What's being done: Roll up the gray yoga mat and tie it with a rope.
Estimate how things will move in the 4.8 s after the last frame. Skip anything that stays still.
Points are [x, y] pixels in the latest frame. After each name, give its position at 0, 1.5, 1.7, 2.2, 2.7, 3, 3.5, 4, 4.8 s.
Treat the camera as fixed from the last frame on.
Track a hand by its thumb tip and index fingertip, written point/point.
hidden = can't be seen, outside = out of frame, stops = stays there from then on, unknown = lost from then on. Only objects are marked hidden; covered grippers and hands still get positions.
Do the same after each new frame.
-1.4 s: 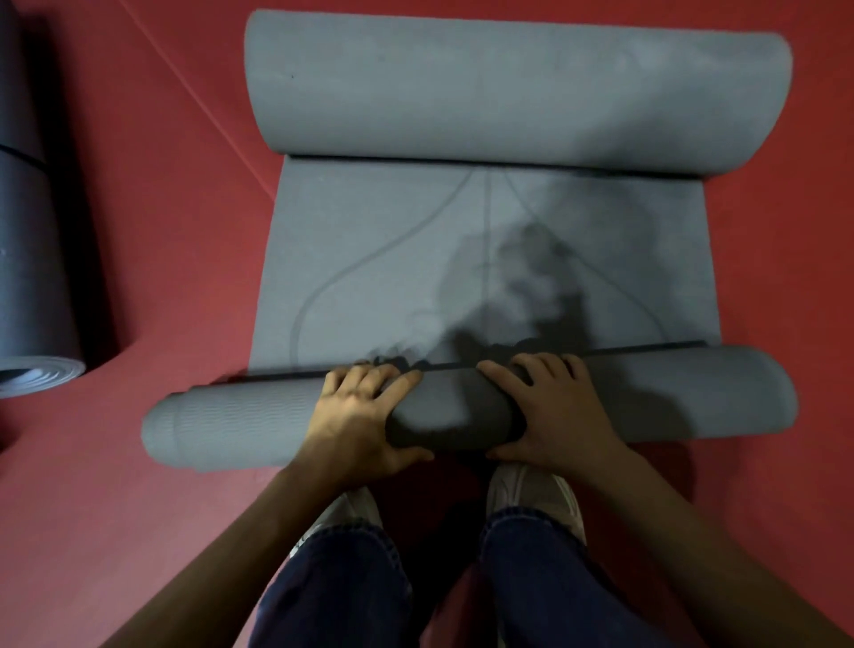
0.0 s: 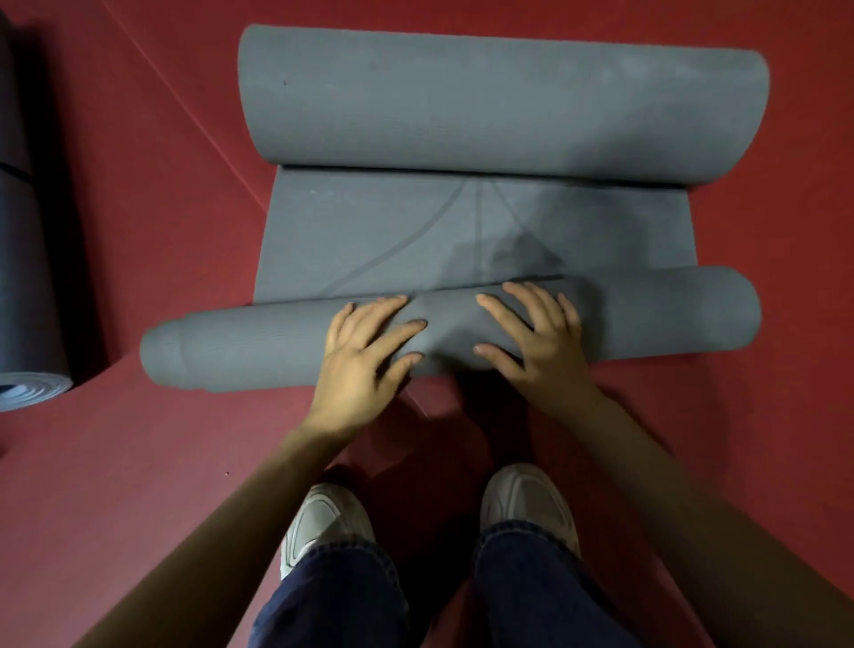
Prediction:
gray yoga mat: [474, 254] [475, 270] [482, 329] [479, 332] [482, 306] [482, 304] [477, 263] [480, 241] [476, 277]
left hand: [420, 351]/[416, 317] [412, 383]/[405, 295] [410, 449]/[406, 355] [405, 443]/[417, 347] [436, 419]/[410, 330] [429, 405]/[406, 313] [422, 365]/[404, 282] [418, 289]/[389, 245] [408, 369]/[390, 282]
right hand: [477, 336]/[487, 293] [476, 369]/[489, 289] [486, 444]/[488, 351] [510, 469]/[507, 358] [486, 407]/[489, 297] [474, 295]/[506, 294] [475, 269]/[506, 212] [483, 324]/[506, 219] [494, 363]/[488, 268]

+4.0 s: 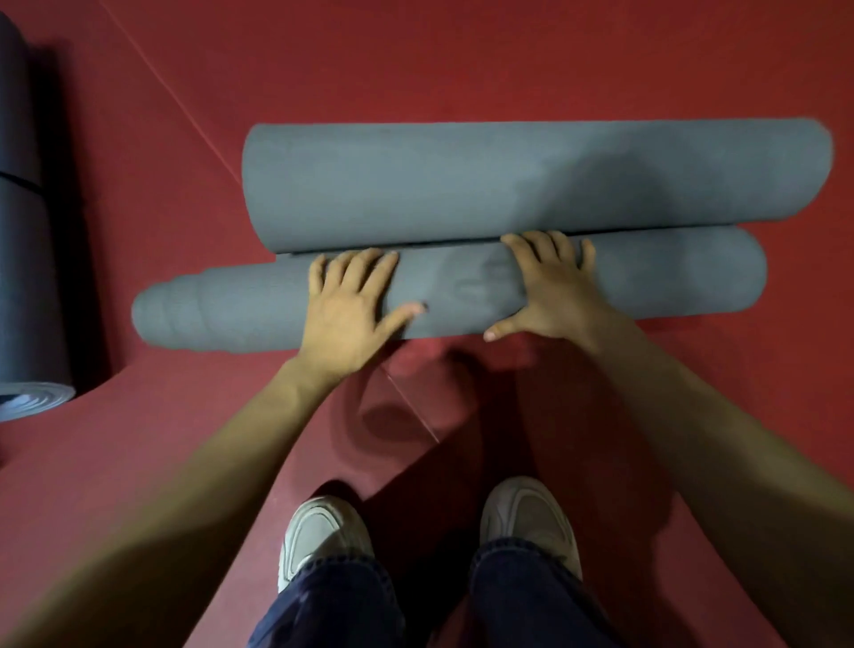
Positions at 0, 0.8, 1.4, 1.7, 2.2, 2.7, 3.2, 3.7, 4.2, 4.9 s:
gray yoga mat: [480, 254] [476, 290] [481, 371] [477, 369] [475, 314] [472, 302] [461, 263] [460, 244] [461, 316] [463, 377]
left hand: [419, 302]/[391, 258] [408, 382]/[391, 294] [394, 482]/[392, 372] [393, 474]/[396, 363] [383, 332]/[345, 305] [420, 394]/[384, 306] [412, 330]/[380, 253] [403, 320]/[381, 219] [399, 399]/[371, 308] [388, 469]/[367, 360]
right hand: [484, 336]/[507, 233] [495, 375]/[488, 280] [473, 413]/[479, 355] [482, 340]/[505, 343] [497, 352]/[525, 305] [470, 371]/[513, 271] [489, 355]/[494, 241] [486, 318]/[476, 211] [490, 396]/[488, 296] [511, 317]/[540, 314]

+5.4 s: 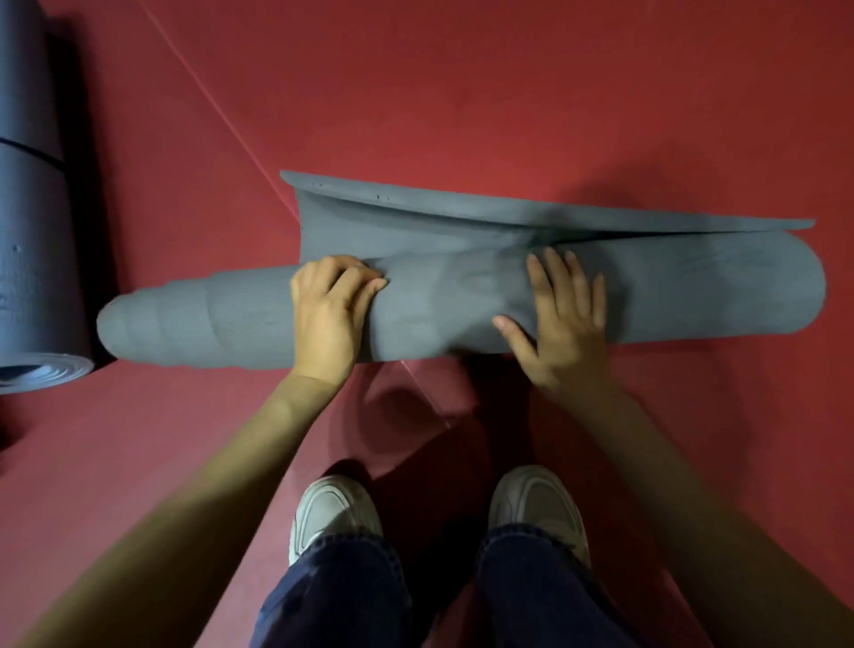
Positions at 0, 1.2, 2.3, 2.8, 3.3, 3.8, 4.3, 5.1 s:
gray yoga mat: [467, 294] [460, 217] [463, 373] [467, 315] [467, 271] [469, 233] [479, 256] [471, 64]
left hand: [378, 277]/[373, 282] [407, 284]/[393, 171] [406, 446]/[390, 335] [421, 410]/[428, 284] [435, 311]/[445, 227] [439, 228]/[408, 184] [472, 294]/[430, 226] [364, 262]/[302, 160]
right hand: [497, 310]/[535, 264] [492, 278]/[486, 160] [511, 445]/[490, 335] [460, 357]/[455, 251] [478, 339]/[472, 289] [529, 247]/[513, 277] [530, 255]/[498, 261] [416, 153]/[426, 135]

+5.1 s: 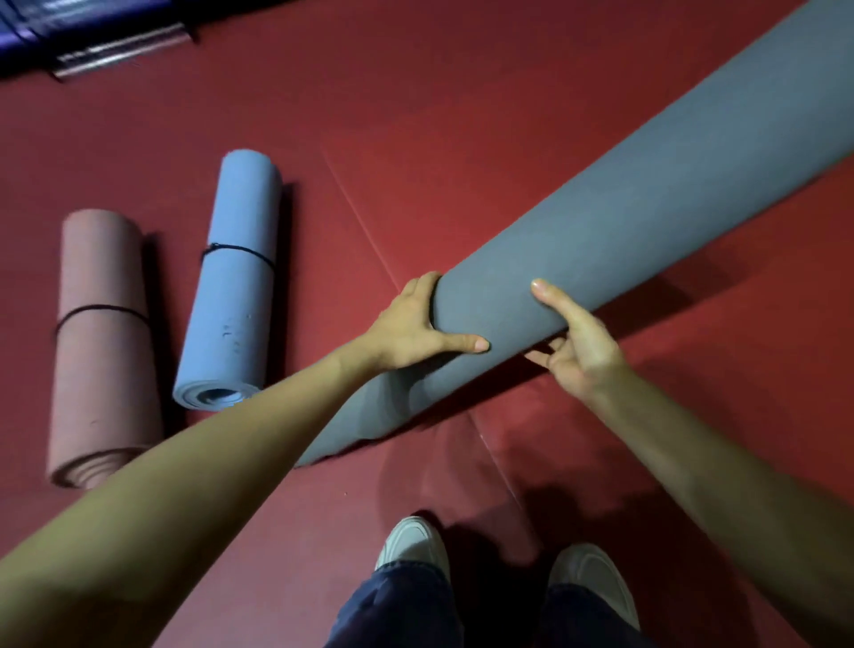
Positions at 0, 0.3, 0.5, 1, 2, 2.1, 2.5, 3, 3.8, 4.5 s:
gray yoga mat: [560, 254] [482, 144] [402, 38] outside hidden hidden hidden [340, 289] [345, 329] [369, 367]
left hand: [490, 347]/[452, 287] [439, 302]/[385, 238] [413, 289]/[341, 217] outside/[274, 41] unknown
right hand: [526, 293]/[529, 282] [442, 203]/[474, 173] [337, 143]/[446, 84] [167, 15]/[386, 41] unknown

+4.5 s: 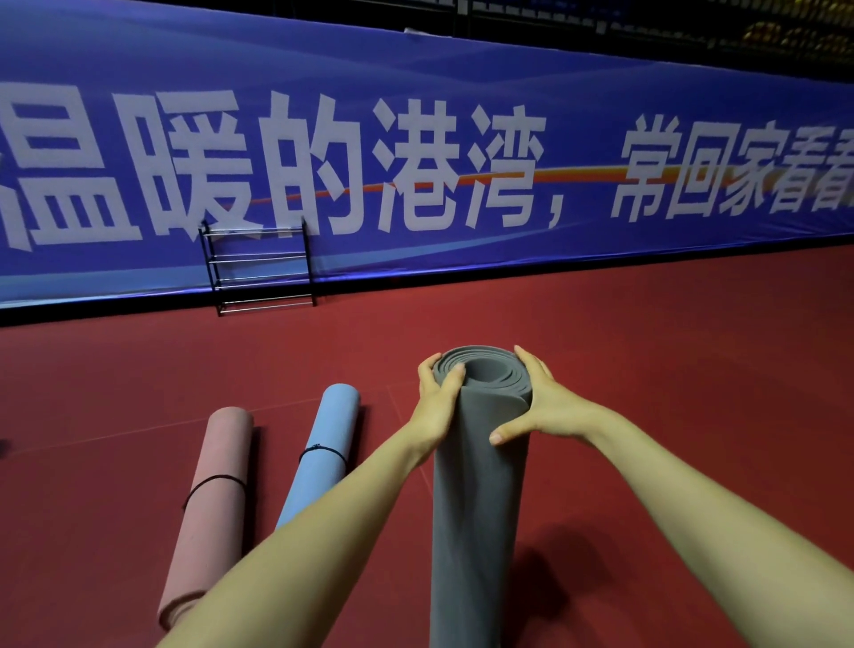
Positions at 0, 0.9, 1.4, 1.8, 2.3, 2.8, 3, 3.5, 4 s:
gray yoga mat: [476, 505] [509, 470] [523, 531] [524, 585] [532, 602] [456, 612] [410, 625] [363, 647] outside
left hand: [469, 364]/[449, 355] [445, 367]/[445, 361] [400, 546]/[409, 529] [386, 632]/[402, 601] outside/[405, 643] [287, 644]/[304, 636] outside outside outside
right hand: [489, 440]/[515, 347] [486, 412]/[502, 339] [439, 571]/[439, 478] outside/[420, 568] outside/[413, 613] outside/[313, 611] outside/[268, 622] outside/[257, 635] outside/[262, 647]

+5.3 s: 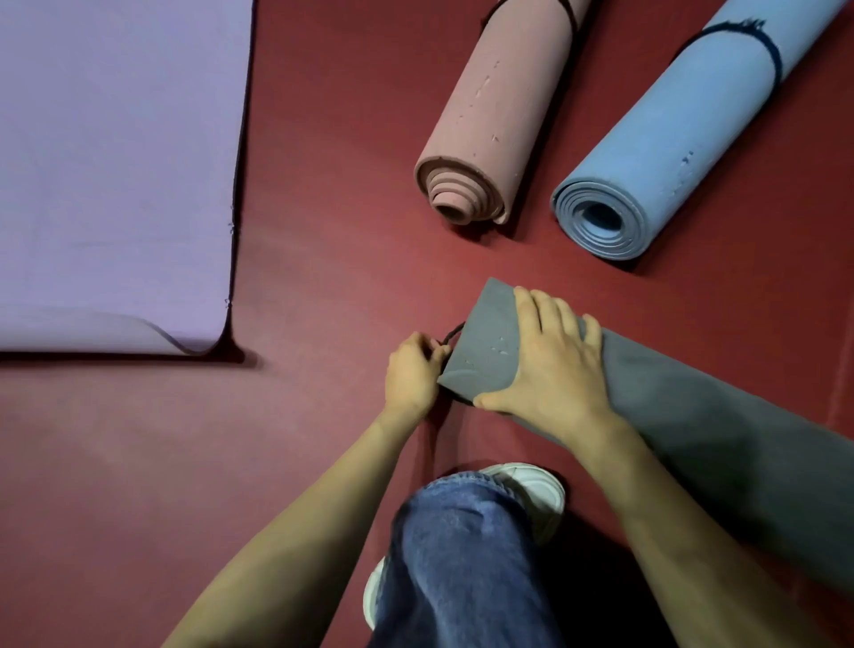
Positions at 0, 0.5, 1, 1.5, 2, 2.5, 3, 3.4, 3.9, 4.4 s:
gray yoga mat: [667, 434] [694, 423] [707, 446] [706, 451] [700, 451] [722, 421] [719, 403] [720, 405] [754, 400] [770, 432]
black rope loop: [451, 337] [459, 374] [471, 370] [470, 351] [469, 334] [503, 323] [509, 310] [508, 308] [610, 318] [649, 357]
left hand: [439, 350]/[435, 357] [454, 334]/[448, 349] [503, 261]/[498, 295] [502, 251]/[498, 275] [510, 271]/[504, 280] [500, 288]/[509, 285] [498, 275]/[513, 253] [477, 288]/[500, 259] [547, 257]/[535, 257] [586, 310]/[568, 277]
right hand: [474, 401]/[519, 285] [480, 371]/[523, 265] [464, 396]/[522, 306] [469, 389]/[522, 284] [461, 404]/[521, 305] [520, 286]/[533, 267] [504, 278]/[529, 287] [504, 271]/[530, 269] [618, 299]/[628, 307] [655, 307]/[648, 326]

